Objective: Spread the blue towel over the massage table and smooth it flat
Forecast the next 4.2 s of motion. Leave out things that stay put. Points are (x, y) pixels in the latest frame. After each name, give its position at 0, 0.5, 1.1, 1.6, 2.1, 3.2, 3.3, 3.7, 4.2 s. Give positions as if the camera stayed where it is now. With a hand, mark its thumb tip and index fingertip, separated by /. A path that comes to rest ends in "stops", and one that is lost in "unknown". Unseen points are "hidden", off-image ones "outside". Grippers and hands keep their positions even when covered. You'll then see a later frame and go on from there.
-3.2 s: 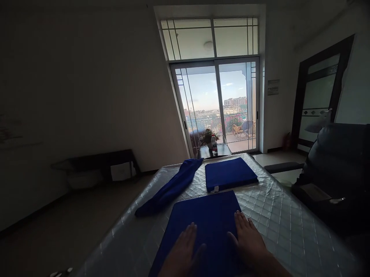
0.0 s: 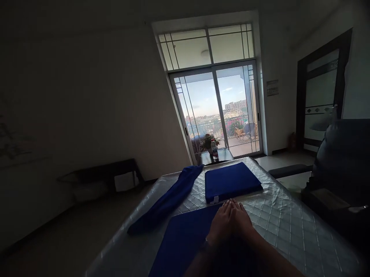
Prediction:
left hand: (235, 212)/(235, 202) (178, 227)/(179, 217) (180, 225)/(176, 216) (180, 226)/(175, 217) (186, 221)/(181, 213) (183, 250)/(180, 234) (184, 251)/(179, 234) (175, 250)/(170, 235) (175, 249)/(171, 235)
right hand: (228, 217)/(227, 202) (227, 211)/(229, 201) (227, 212)/(227, 202) (227, 236)/(231, 219) (229, 236)/(232, 219) (230, 236)/(232, 219) (230, 238)/(232, 221) (226, 251)/(233, 229) (226, 251)/(234, 229)

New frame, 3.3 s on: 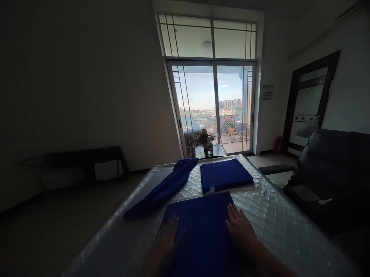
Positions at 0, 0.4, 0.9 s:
left hand: (184, 232)/(178, 219) (175, 232)/(169, 220) (175, 231)/(169, 220)
right hand: (227, 221)/(228, 208) (223, 231)/(229, 215) (224, 230)/(230, 215)

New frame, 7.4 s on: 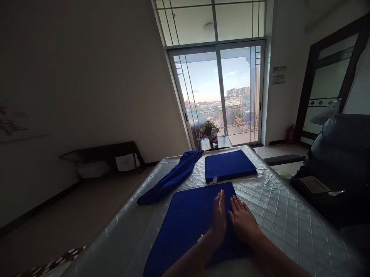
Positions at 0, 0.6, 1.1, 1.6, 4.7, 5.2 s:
left hand: (216, 197)/(222, 190) (156, 207)/(166, 200) (149, 206)/(160, 201) (151, 205)/(161, 200) unknown
right hand: (230, 212)/(231, 200) (229, 212)/(231, 200) (229, 207)/(232, 197) (222, 189)/(225, 182) stops

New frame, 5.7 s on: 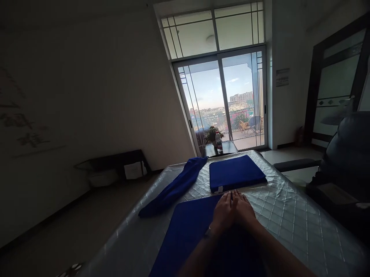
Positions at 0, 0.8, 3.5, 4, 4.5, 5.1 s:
folded blue towel: (202, 235) (202, 235) (202, 230) (196, 268) (218, 243) (231, 159)
right hand: (232, 204)/(231, 193) (232, 201)/(233, 192) (259, 251)/(248, 235) outside/(290, 263) (272, 186)/(275, 187) (259, 159)/(257, 159)

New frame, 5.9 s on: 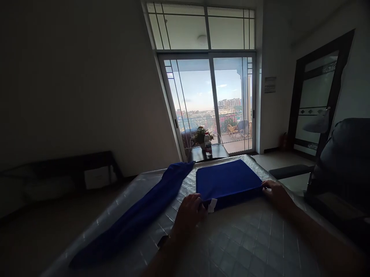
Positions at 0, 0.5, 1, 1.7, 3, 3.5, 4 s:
crumpled blue towel: (146, 212) (146, 212) (146, 212) (137, 206) hidden hidden hidden
left hand: (200, 205)/(204, 205) (207, 208)/(215, 196) (210, 206)/(216, 198) (158, 209)/(156, 211) unknown
right hand: (264, 188)/(260, 185) (262, 191)/(255, 184) (256, 195)/(248, 186) (259, 194)/(252, 188) (259, 194)/(253, 188) (259, 194)/(254, 188) (256, 193)/(253, 190)

